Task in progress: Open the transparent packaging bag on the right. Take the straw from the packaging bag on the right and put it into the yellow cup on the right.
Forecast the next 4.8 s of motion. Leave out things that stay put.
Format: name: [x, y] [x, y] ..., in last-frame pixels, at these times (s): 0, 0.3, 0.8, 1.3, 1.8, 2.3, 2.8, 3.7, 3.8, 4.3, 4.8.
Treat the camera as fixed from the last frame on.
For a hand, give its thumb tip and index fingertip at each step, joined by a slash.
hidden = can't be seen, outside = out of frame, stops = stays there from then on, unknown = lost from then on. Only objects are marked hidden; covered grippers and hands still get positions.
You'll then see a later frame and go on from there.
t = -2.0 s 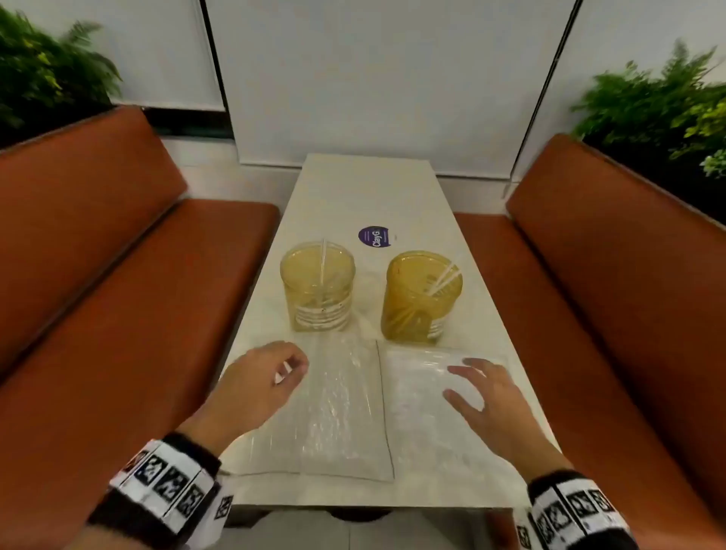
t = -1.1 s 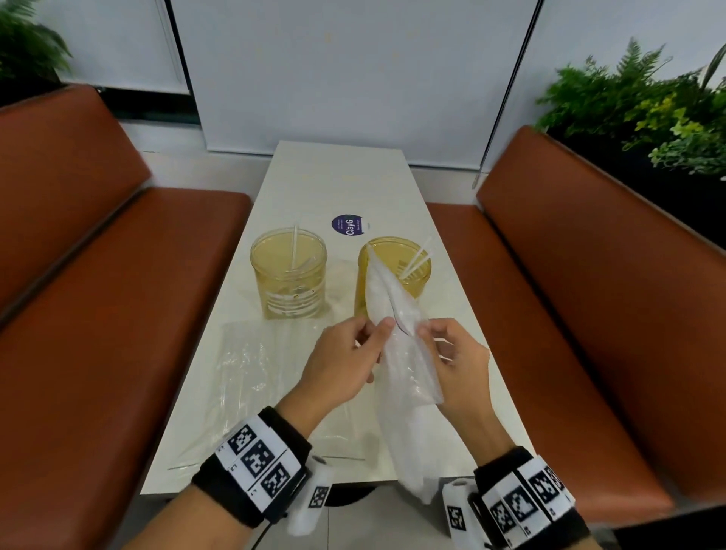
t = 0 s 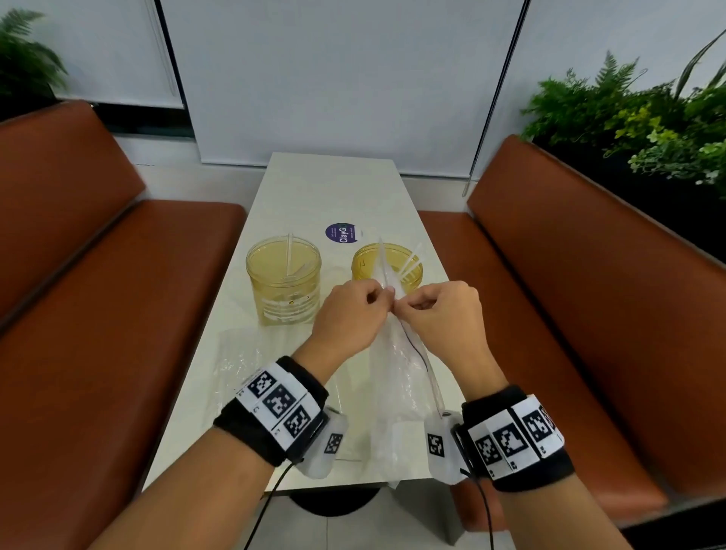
clear zip bag: [400, 369] [402, 367] [397, 370] [389, 354] [388, 357] [388, 361] [375, 365] [361, 372] [357, 371] [355, 368] [353, 356]
bunch of wrapped straws: hidden hidden hidden hidden hidden hidden [353, 321] [332, 289] [330, 282] [372, 163] [394, 214]
left hand: [392, 285]/[390, 309] [386, 291]/[394, 303] [377, 304]/[369, 299] [367, 316]/[364, 292] [336, 315]/[359, 275] [336, 310]/[357, 271] [389, 319]/[360, 277] [349, 292]/[350, 282] [350, 299]/[344, 280] [356, 310]/[337, 290] [326, 299]/[325, 285]
right hand: [392, 295]/[396, 304] [396, 294]/[399, 309] [417, 288]/[421, 291] [436, 293]/[442, 284] [418, 270]/[421, 268] [348, 327]/[361, 307] [347, 284]/[351, 283] [309, 268]/[322, 279] [311, 257]/[324, 269] [374, 71]/[371, 89] [388, 159]/[391, 164]

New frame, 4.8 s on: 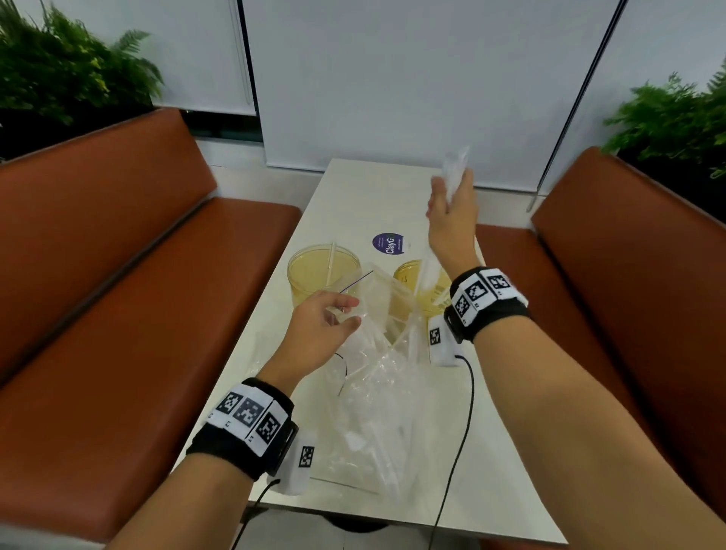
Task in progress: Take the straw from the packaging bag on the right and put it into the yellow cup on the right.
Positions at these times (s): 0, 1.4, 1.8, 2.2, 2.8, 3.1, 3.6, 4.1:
clear zip bag: [380, 380] [372, 390] [371, 387] [370, 389] [377, 394] [378, 395] [371, 402] [372, 399]
bunch of wrapped straws: [440, 232] [428, 286] [428, 286] [428, 286] [428, 286] [428, 286] [428, 286] hidden
bunch of wrapped straws: hidden hidden hidden [359, 321] [339, 295] [341, 316] [335, 297] [376, 193]
left hand: [358, 317]/[359, 301] [327, 318]/[356, 289] [318, 316]/[342, 287] [372, 329]/[347, 290] [366, 311]/[362, 314] [368, 307]/[360, 295] [355, 314]/[359, 297] [366, 325]/[354, 307]
right hand: [438, 174]/[441, 179] [339, 361]/[367, 303] [349, 345]/[362, 329] [350, 286]/[357, 275] [307, 232]/[331, 225] [306, 265]/[317, 281] [313, 281]/[319, 305] [374, 113]/[373, 136]

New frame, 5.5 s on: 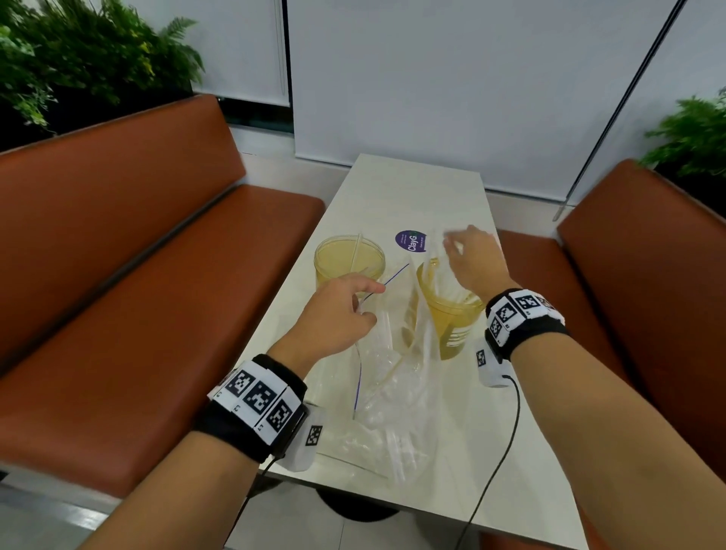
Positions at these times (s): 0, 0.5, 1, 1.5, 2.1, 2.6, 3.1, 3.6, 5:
clear zip bag: [399, 374] [403, 384] [396, 373] [391, 372] [393, 355] [390, 352] [402, 350] [401, 350] [394, 373]
bunch of wrapped straws: hidden hidden hidden [383, 327] [435, 197] [465, 245] [460, 270] hidden hidden
left hand: [369, 315]/[387, 287] [373, 308]/[393, 276] [369, 307]/[398, 280] [356, 303]/[371, 276] [345, 297]/[363, 273] [345, 297]/[366, 272] [364, 295]/[385, 268] [371, 331]/[395, 278] [421, 326]/[396, 284]
right hand: [451, 240]/[447, 230] [383, 322]/[397, 311] [377, 341]/[395, 337] [371, 314]/[366, 320] [459, 118]/[459, 118] [471, 203]/[466, 207] [449, 247]/[455, 226] [437, 253]/[449, 232] [368, 249]/[363, 242]

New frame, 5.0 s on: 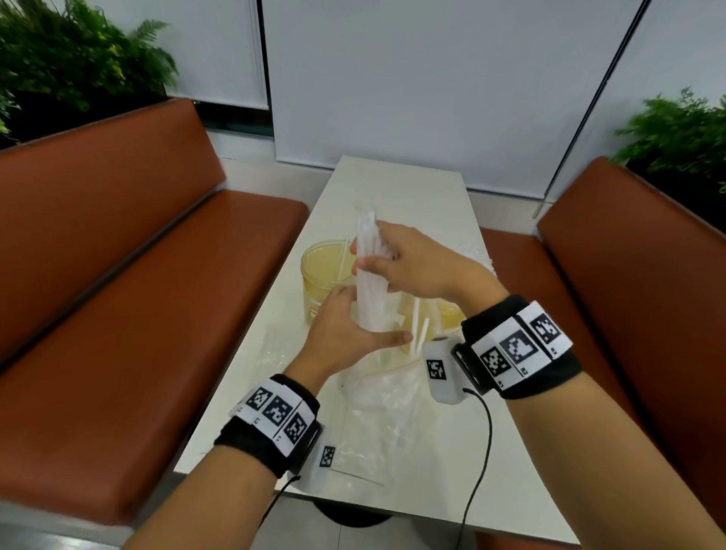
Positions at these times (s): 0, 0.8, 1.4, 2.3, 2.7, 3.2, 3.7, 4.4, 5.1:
clear zip bag: [388, 380] [373, 377] [372, 374] [376, 375] [384, 370] [379, 373] [386, 358] [388, 372] [393, 386]
bunch of wrapped straws: [372, 289] [423, 158] [447, 242] hidden hidden hidden hidden hidden hidden
left hand: [413, 331]/[386, 289] [395, 324]/[376, 306] [374, 311]/[369, 300] [379, 310]/[380, 299] [360, 331]/[369, 296] [344, 325]/[366, 299] [336, 314]/[355, 294] [392, 331]/[367, 293] [388, 306]/[381, 315]
right hand: [357, 255]/[351, 248] [402, 96]/[407, 129] [426, 223]/[434, 235] [415, 239]/[413, 239] [440, 244]/[446, 241] [370, 291]/[376, 306] [388, 399]/[373, 380] [362, 282]/[355, 294] [305, 219]/[333, 244]

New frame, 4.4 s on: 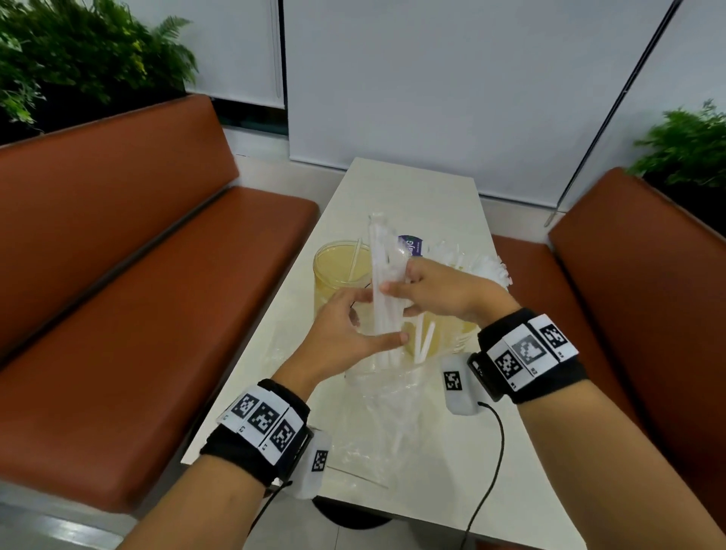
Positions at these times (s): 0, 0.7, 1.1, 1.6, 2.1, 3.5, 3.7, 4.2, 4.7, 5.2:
clear zip bag: [399, 374] [403, 389] [396, 390] [402, 374] [392, 360] [412, 357] [423, 357] [428, 367] [407, 368] [409, 375]
bunch of wrapped straws: [386, 295] [375, 299] [370, 295] [412, 217] [481, 229] hidden hidden hidden hidden hidden
bunch of wrapped straws: hidden hidden hidden hidden hidden hidden hidden hidden [390, 347] [394, 278]
left hand: [405, 334]/[380, 294] [401, 309]/[393, 318] [400, 300]/[392, 294] [399, 319]/[385, 311] [379, 314]/[374, 305] [378, 326]/[398, 296] [387, 323]/[406, 291] [392, 326]/[420, 296] [351, 345]/[376, 309] [426, 336]/[389, 298]
right hand: [377, 284]/[369, 295] [325, 218]/[350, 245] [335, 250]/[369, 209] [423, 109]/[418, 152] [491, 160]/[483, 183] [444, 266]/[437, 249] [455, 231]/[455, 240] [431, 415]/[395, 368] [380, 363]/[384, 364] [376, 268]/[377, 274]

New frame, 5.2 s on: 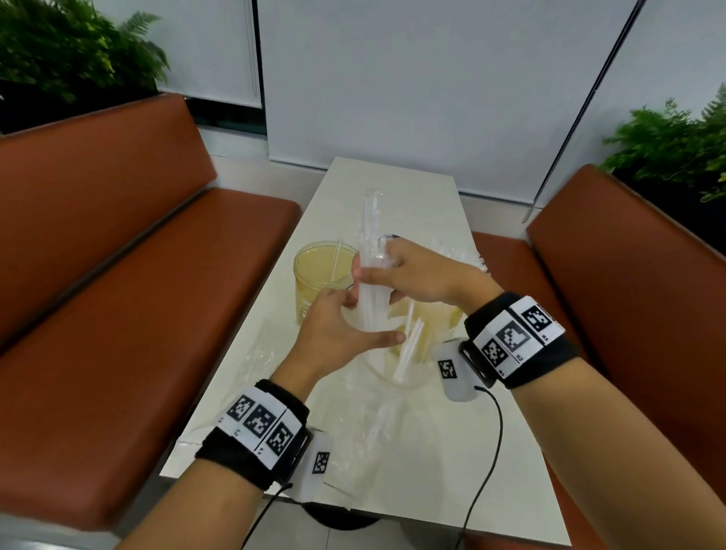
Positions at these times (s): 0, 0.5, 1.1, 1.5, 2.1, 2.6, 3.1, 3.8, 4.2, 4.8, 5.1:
clear zip bag: [391, 374] [386, 380] [375, 387] [377, 384] [386, 352] [396, 346] [407, 357] [468, 375] [448, 354] [337, 324] [297, 313]
bunch of wrapped straws: [373, 278] [360, 278] [358, 298] [368, 270] [457, 218] [449, 251] hidden hidden hidden hidden hidden
bunch of wrapped straws: hidden hidden hidden hidden [384, 390] [389, 379] [394, 386] [393, 349] [393, 331] [401, 315] [470, 248]
left hand: [406, 334]/[370, 298] [382, 303]/[373, 299] [378, 294]/[373, 286] [394, 315]/[377, 301] [369, 315]/[360, 299] [356, 321]/[373, 297] [363, 328]/[384, 292] [434, 350]/[484, 336] [364, 278]/[376, 259] [260, 259]/[260, 242] [226, 276]/[231, 263]
right hand: [355, 268]/[357, 274] [336, 260]/[353, 244] [317, 237]/[341, 198] [338, 214]/[342, 227] [451, 164]/[450, 175] [442, 200]/[441, 185] [427, 247]/[426, 250] unknown

